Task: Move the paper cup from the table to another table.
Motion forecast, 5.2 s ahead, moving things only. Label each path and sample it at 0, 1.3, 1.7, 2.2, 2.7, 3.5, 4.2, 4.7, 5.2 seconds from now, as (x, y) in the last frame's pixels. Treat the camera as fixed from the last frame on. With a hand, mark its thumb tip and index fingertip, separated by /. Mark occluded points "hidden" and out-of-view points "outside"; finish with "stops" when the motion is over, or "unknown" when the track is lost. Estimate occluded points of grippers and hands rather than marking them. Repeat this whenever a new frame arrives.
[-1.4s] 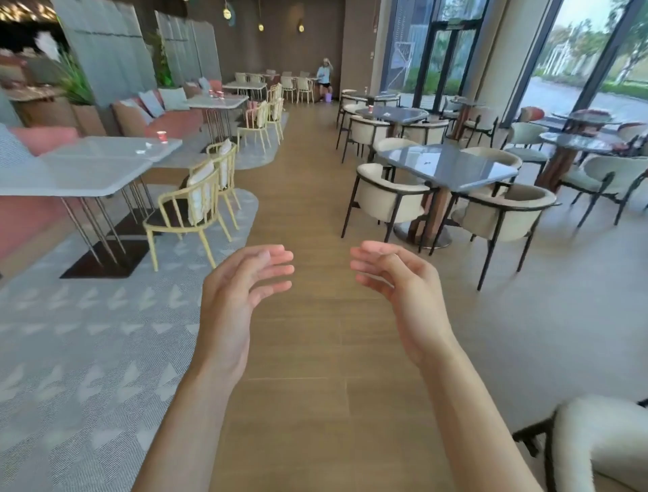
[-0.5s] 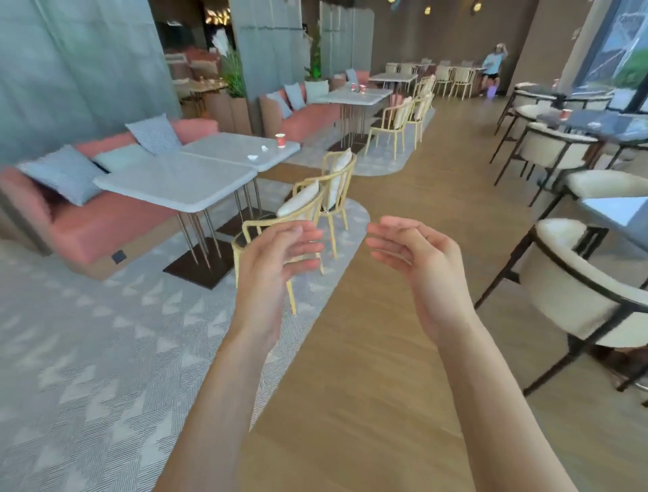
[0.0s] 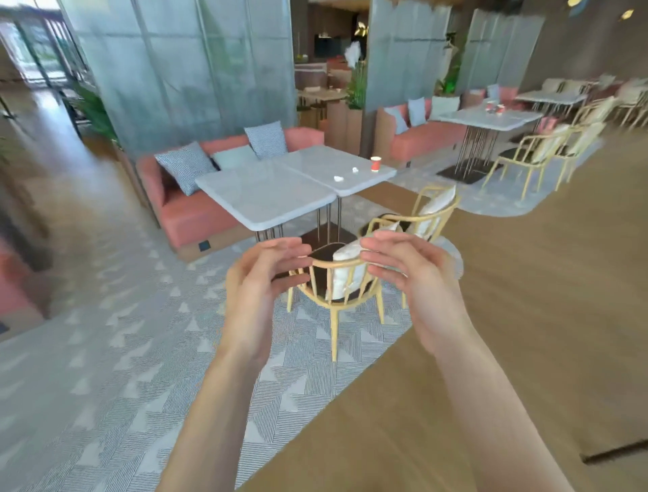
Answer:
left hand: (286, 252)/(301, 245) outside outside outside outside outside outside outside outside
right hand: (384, 244)/(373, 237) outside outside outside outside outside outside outside outside

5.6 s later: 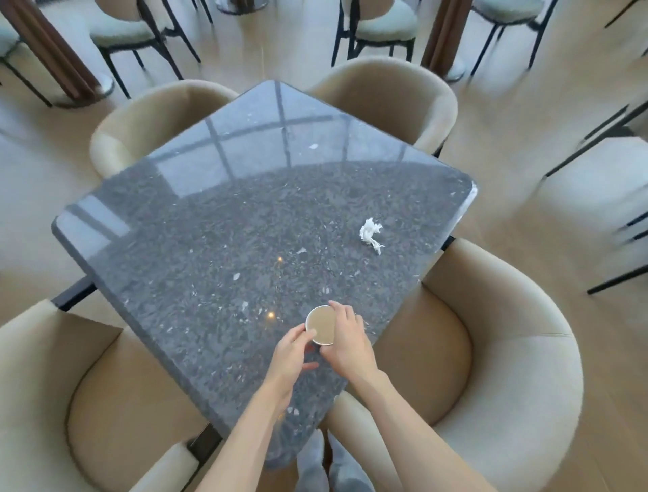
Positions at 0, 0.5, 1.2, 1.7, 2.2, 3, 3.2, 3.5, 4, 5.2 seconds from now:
red paper cup: (322, 326) (478, 323) hidden hidden hidden hidden hidden hidden hidden hidden
left hand: (312, 332)/(320, 327) (452, 299)/(466, 292) unknown
right hand: (324, 344)/(332, 302) (444, 339)/(497, 302) unknown

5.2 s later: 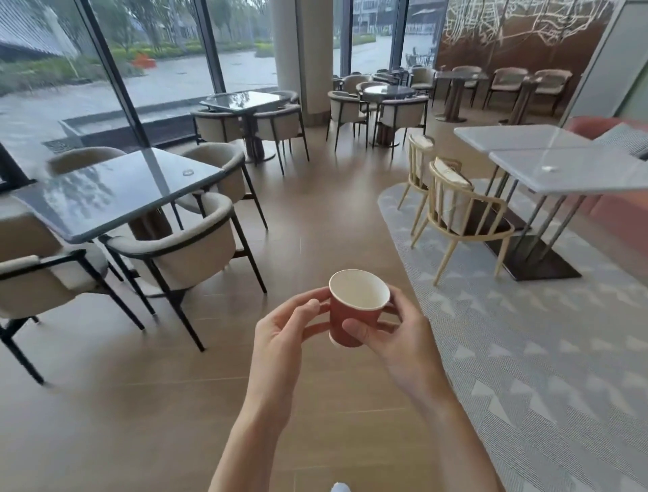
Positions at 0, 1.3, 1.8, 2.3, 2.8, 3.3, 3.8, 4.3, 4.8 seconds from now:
red paper cup: (355, 306) (337, 110) (340, 89) (335, 83) (353, 80) (377, 71) (407, 66) (437, 68) (455, 65)
left hand: (312, 305)/(335, 294) (320, 106)/(325, 105) (315, 87)/(319, 87) (317, 82)/(321, 81) (337, 75)/(340, 76) (363, 69)/(366, 68) (398, 64)/(401, 63) (430, 66)/(433, 67) (448, 62)/(451, 62)
right hand: (342, 325)/(363, 285) (333, 110)/(341, 107) (337, 90)/(342, 87) (331, 82)/(338, 82) (350, 81)/(356, 79) (374, 70)/(381, 70) (404, 67)/(411, 65) (434, 67)/(441, 67) (453, 65)/(458, 65)

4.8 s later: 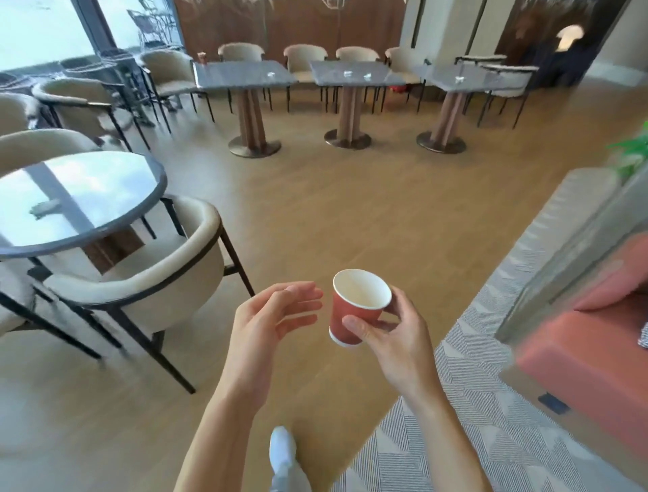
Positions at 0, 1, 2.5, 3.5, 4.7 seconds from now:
red paper cup: (357, 306) (320, 79) (235, 24) (166, 25) (171, 18)
left hand: (294, 293)/(315, 292) (295, 85)/(302, 83) (226, 26)/(230, 23) (158, 26)/(161, 23) (167, 20)/(170, 17)
right hand: (343, 322)/(365, 287) (317, 84)/(323, 81) (235, 23)/(234, 25) (165, 27)/(166, 26) (173, 26)/(178, 22)

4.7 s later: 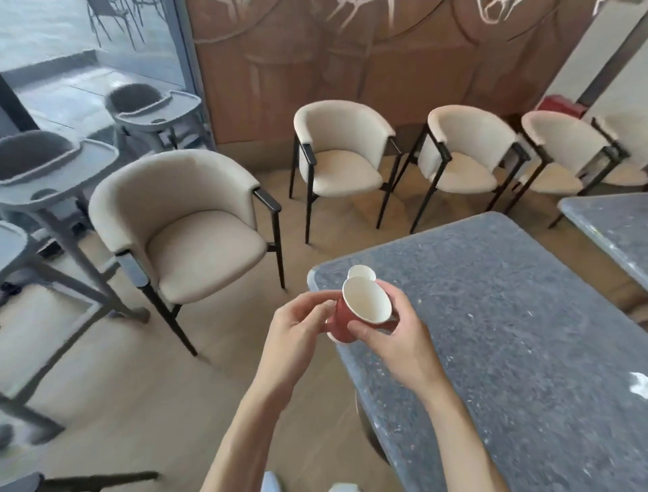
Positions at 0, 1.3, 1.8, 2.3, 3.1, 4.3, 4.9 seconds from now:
red paper cup: (359, 309) (362, 272) (366, 278) (366, 278) hidden hidden hidden
left hand: (327, 308)/(349, 299) (354, 259)/(360, 261) (382, 251)/(389, 257) (492, 422)/(502, 445) unknown
right hand: (348, 326)/(369, 282) (354, 285)/(373, 269) (402, 297)/(422, 295) outside unknown

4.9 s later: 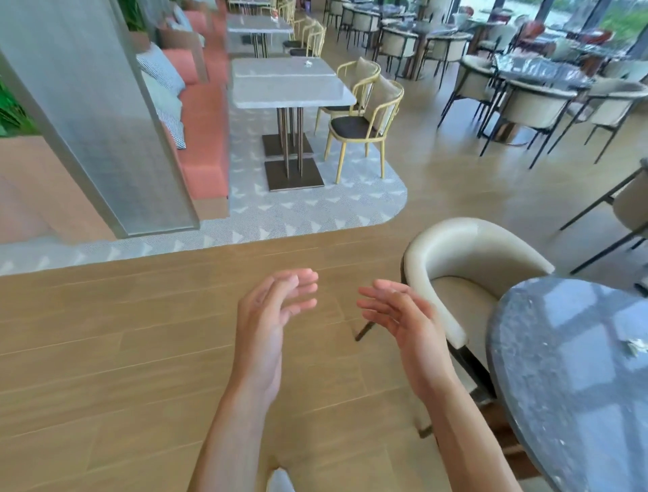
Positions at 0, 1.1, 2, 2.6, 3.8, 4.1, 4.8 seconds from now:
left hand: (295, 282)/(312, 279) (387, 84)/(392, 89) (449, 56)/(452, 60) (482, 43)/(485, 45) (464, 12)/(466, 13) (448, 13)/(450, 13) (418, 3)/(419, 5)
right hand: (389, 294)/(373, 288) (413, 107)/(407, 106) (469, 72)/(466, 71) (497, 54)/(494, 54) (474, 17)/(471, 17) (455, 17)/(452, 17) (425, 7)/(423, 7)

